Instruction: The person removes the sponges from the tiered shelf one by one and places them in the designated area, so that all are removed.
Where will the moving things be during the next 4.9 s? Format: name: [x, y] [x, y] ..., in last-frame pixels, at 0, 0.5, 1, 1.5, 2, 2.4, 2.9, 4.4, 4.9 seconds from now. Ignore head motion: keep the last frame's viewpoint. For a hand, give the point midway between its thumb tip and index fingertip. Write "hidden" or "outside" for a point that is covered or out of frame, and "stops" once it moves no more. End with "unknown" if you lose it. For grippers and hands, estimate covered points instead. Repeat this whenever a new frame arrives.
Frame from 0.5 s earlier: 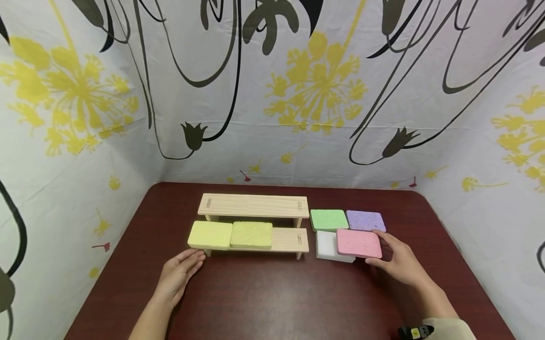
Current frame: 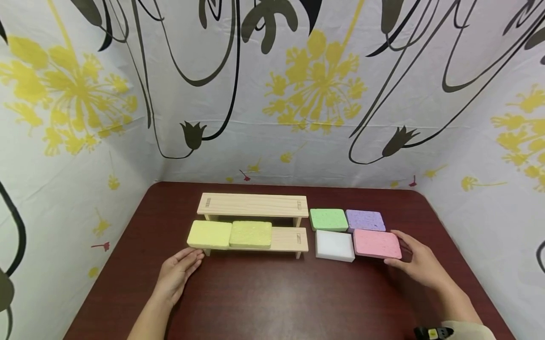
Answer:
right hand: [393, 247] [395, 251] [391, 245] [384, 238] [364, 235] [348, 235] [328, 238] [283, 240] [278, 237]

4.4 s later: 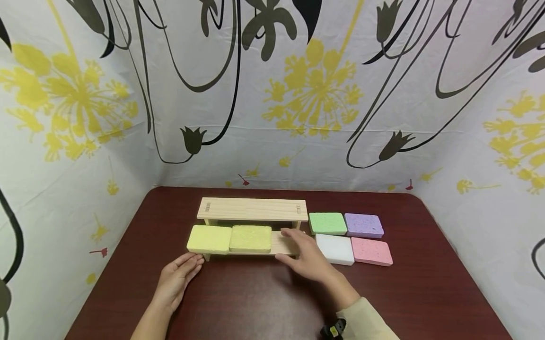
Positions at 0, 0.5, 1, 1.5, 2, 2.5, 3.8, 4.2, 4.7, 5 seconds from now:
darker yellow textured sponge: [250, 238] [250, 238] [250, 238] [250, 238] [251, 238] [256, 241] [279, 247] [290, 251] [301, 251] [305, 253]
right hand: [283, 243] [278, 240] [275, 238] [271, 237] [269, 237] [274, 242] [297, 250] [308, 253] [318, 255] [323, 256]

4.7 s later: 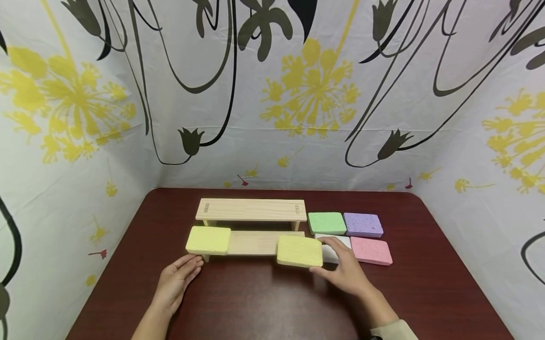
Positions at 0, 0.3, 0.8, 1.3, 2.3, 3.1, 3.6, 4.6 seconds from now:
darker yellow textured sponge: [300, 251] [303, 253] [315, 257] [326, 259] [335, 268] [337, 278] stops
right hand: [317, 255] [321, 256] [333, 261] [344, 263] [353, 271] [358, 275] [348, 262] [304, 250]

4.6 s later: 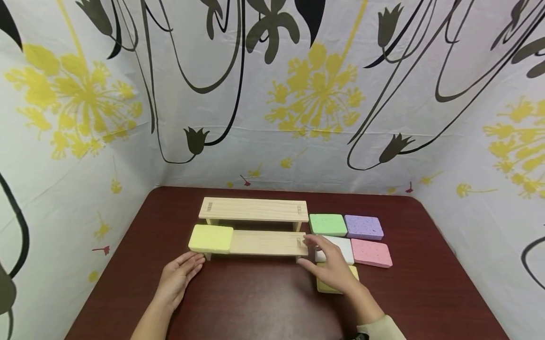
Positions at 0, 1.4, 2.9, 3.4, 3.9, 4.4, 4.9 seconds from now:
light yellow sponge: [211, 238] [211, 238] [211, 238] [211, 239] [216, 239] [224, 240] [232, 243]
right hand: [306, 250] [260, 243] [233, 240] [226, 240] [230, 239] [239, 240] [247, 243]

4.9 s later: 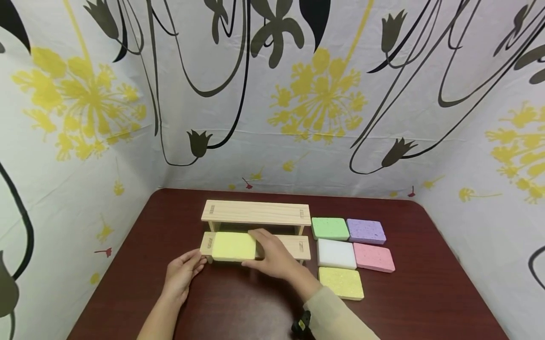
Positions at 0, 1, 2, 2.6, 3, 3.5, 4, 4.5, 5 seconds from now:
light yellow sponge: [234, 246] [249, 246] [262, 248] [272, 251] [279, 253] [286, 254] [300, 255] [311, 258] [320, 260]
right hand: [249, 246] [264, 247] [277, 250] [288, 252] [294, 255] [301, 256] [316, 259] [326, 262] [334, 264]

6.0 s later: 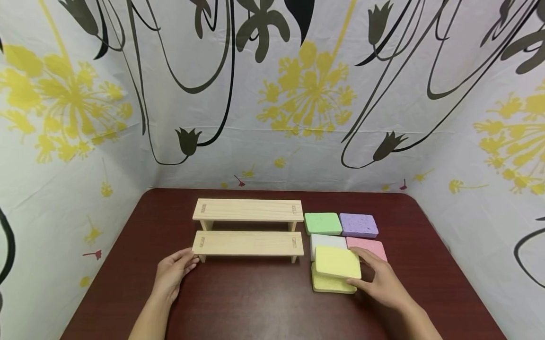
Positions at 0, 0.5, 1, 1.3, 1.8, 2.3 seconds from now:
light yellow sponge: [338, 262] [352, 264] [369, 267] [376, 271] [378, 279] [375, 279]
right hand: [352, 265] [368, 266] [384, 269] [392, 274] [394, 280] [393, 280]

